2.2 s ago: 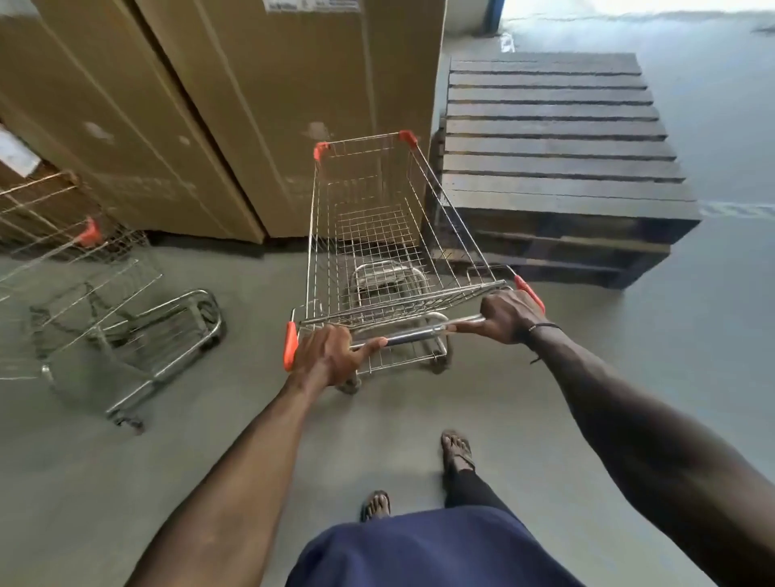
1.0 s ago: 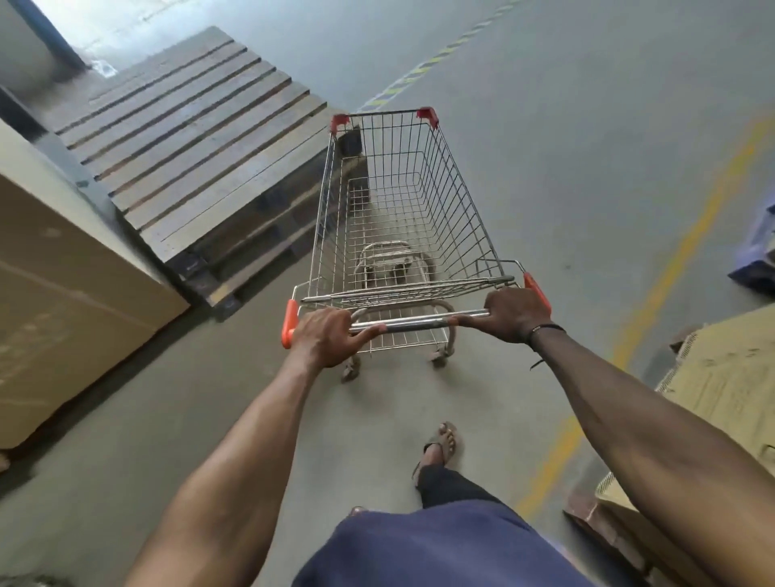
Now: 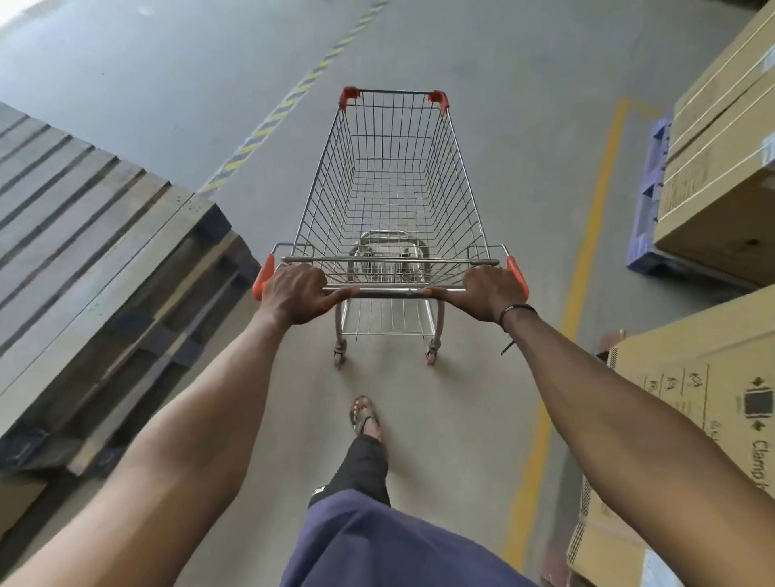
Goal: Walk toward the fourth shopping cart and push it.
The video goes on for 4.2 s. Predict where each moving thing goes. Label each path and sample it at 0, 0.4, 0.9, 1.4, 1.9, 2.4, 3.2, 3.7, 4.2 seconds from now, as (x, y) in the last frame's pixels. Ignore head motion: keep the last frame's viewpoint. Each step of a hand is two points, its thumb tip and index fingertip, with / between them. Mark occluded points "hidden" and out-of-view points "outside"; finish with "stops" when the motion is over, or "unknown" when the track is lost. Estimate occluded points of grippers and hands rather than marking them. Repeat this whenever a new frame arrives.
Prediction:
wire shopping cart with red corners and chrome handle: (391, 203) (399, 87) outside outside outside outside outside outside outside
left hand: (354, 289)/(306, 300) (378, 184)/(334, 200) (400, 91)/(363, 108) (403, 14)/(373, 33) outside outside outside outside outside
right hand: (426, 286)/(477, 307) (438, 183)/(481, 205) (450, 81)/(487, 101) (444, 10)/(477, 27) outside outside outside outside outside

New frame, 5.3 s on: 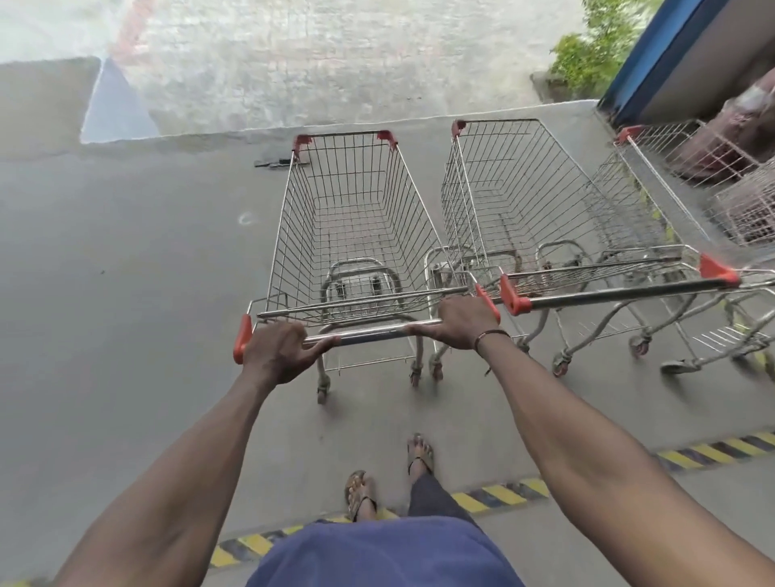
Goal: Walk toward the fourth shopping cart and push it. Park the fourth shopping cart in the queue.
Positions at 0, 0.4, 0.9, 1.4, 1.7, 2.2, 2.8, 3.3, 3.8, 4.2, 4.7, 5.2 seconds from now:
wire shopping cart with red corners and chrome handle: (354, 240) (370, 212) (365, 220) (334, 261) (334, 261) hidden hidden hidden hidden hidden hidden hidden
left hand: (337, 337)/(290, 356) (348, 318)/(301, 339) (303, 316)/(279, 317) (89, 514)/(75, 524) outside outside unknown
right hand: (405, 328)/(453, 331) (415, 305)/(460, 309) (349, 292)/(385, 289) (131, 452)/(171, 415) outside outside unknown

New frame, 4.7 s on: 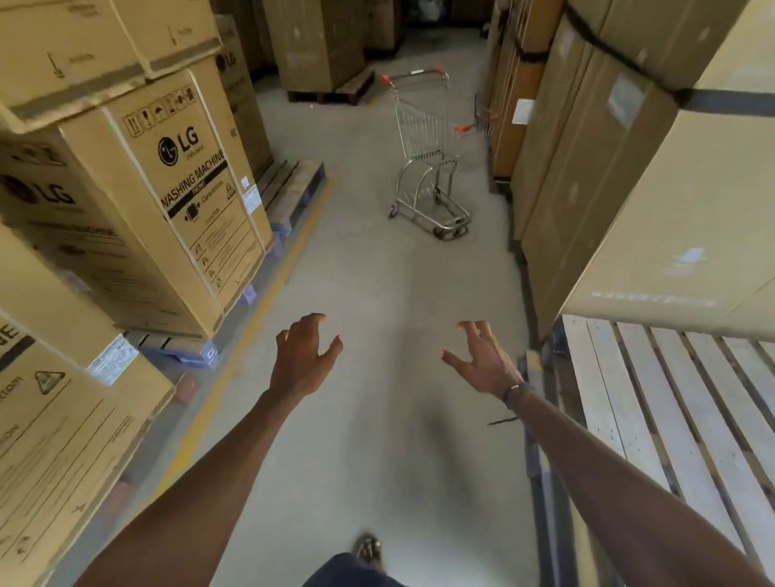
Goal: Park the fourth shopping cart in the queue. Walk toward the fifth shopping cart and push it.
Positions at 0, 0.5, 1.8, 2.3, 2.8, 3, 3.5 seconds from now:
wire shopping cart with red corners and white handle label: (432, 145) (432, 145) (432, 145) (432, 145) (432, 145) (432, 145) (450, 146)
left hand: (338, 338)/(324, 325) (372, 222)/(363, 217) (351, 93)/(344, 96) (348, 69)/(344, 71) (355, 59)/(355, 65) (366, 55)/(367, 61) (403, 64)/(407, 64)
right hand: (439, 353)/(457, 333) (441, 227)/(453, 219) (387, 98)/(393, 96) (381, 72)/(387, 70) (387, 71)/(394, 72) (390, 74)/(398, 74) (398, 72)/(405, 85)

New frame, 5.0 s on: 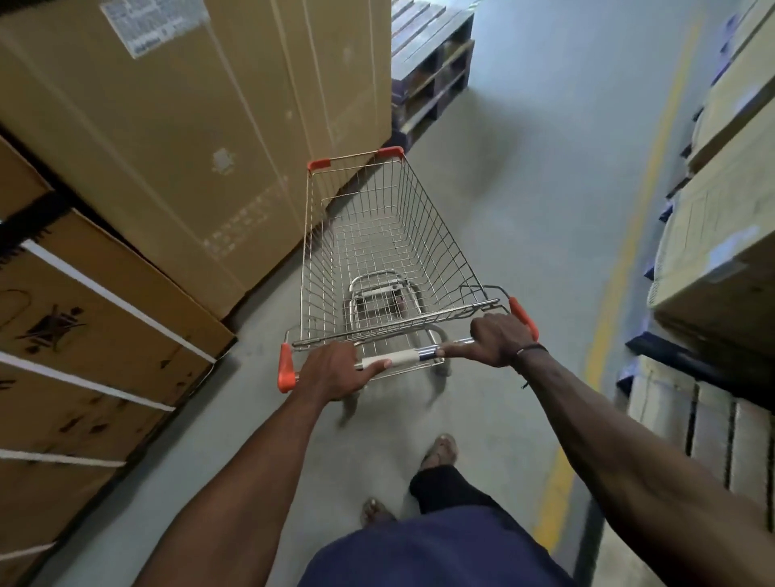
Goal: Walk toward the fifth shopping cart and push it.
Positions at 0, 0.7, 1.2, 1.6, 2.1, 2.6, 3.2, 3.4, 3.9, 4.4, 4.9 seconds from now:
wire shopping cart with red corners and white handle label: (375, 260) (425, 201) (484, 149) (517, 93) (542, 33) outside outside outside outside outside outside
left hand: (388, 362)/(346, 373) (425, 284)/(383, 292) (466, 229)/(431, 231) (485, 160)/(452, 161) (509, 92)/(480, 93) (542, 23)/(513, 38) outside outside outside outside outside
right hand: (439, 346)/(493, 352) (471, 282)/(521, 300) (511, 228)/(552, 250) (525, 158)/(558, 186) (542, 89)/(565, 94) (565, 33)/(589, 49) outside outside outside outside outside

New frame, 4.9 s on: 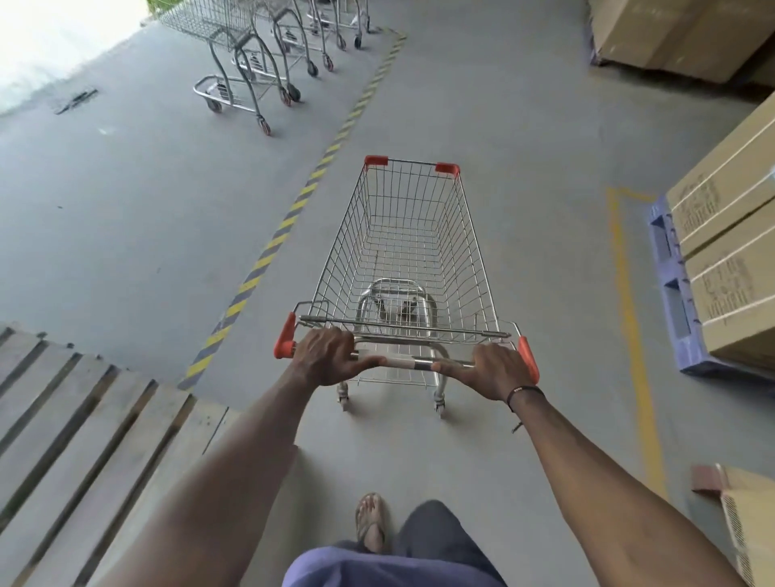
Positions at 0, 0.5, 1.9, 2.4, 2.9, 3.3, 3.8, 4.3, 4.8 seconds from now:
wire shopping cart with red corners and white handle label: (406, 260) (368, 189) (222, 90) (160, 74) (102, 67) (68, 63) (52, 61) (60, 74) (86, 94)
left hand: (382, 357)/(332, 361) (342, 220)/(304, 224) (207, 56)/(185, 74) (167, 16)/(153, 46) (127, 2)/(115, 23) outside/(81, 11) outside/(73, 8) outside/(100, 12) (144, 7)/(139, 40)
right hand: (435, 363)/(482, 377) (382, 216)/(421, 229) (235, 50)/(264, 53) (192, 18)/(219, 22) outside outside outside outside (155, 2)/(173, 1)

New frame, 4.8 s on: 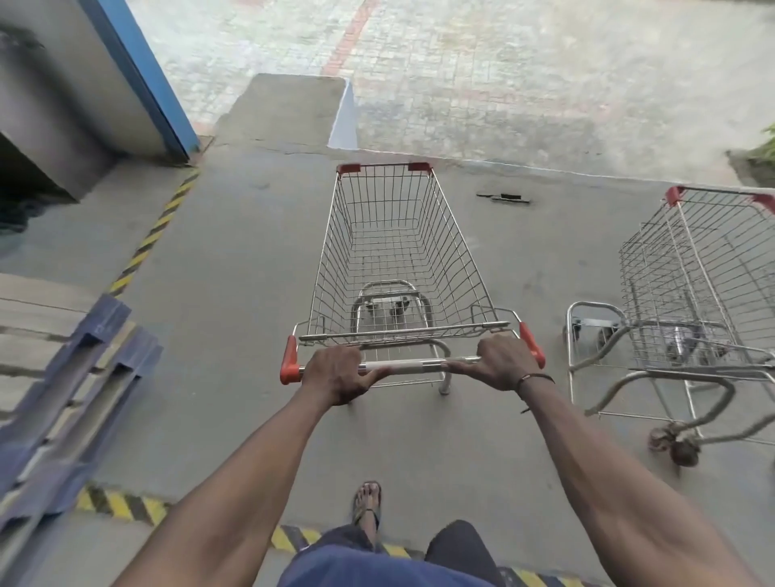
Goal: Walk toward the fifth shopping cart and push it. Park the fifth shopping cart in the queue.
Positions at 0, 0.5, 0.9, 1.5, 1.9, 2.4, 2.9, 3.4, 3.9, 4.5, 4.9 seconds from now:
wire shopping cart with red corners and chrome handle: (708, 293) (708, 293) (708, 293) (708, 293) (708, 293) (708, 293) (708, 293) outside outside outside outside
wire shopping cart with red corners and white handle label: (391, 263) (410, 304) (427, 329) (427, 359) (423, 368) (408, 367) stops
left hand: (394, 366)/(363, 360) (394, 463)/(353, 439) (400, 539)/(358, 496) outside outside outside outside outside outside outside outside
right hand: (444, 363)/(498, 373) (460, 471)/(506, 481) (464, 548)/(521, 568) outside outside outside outside outside outside outside outside

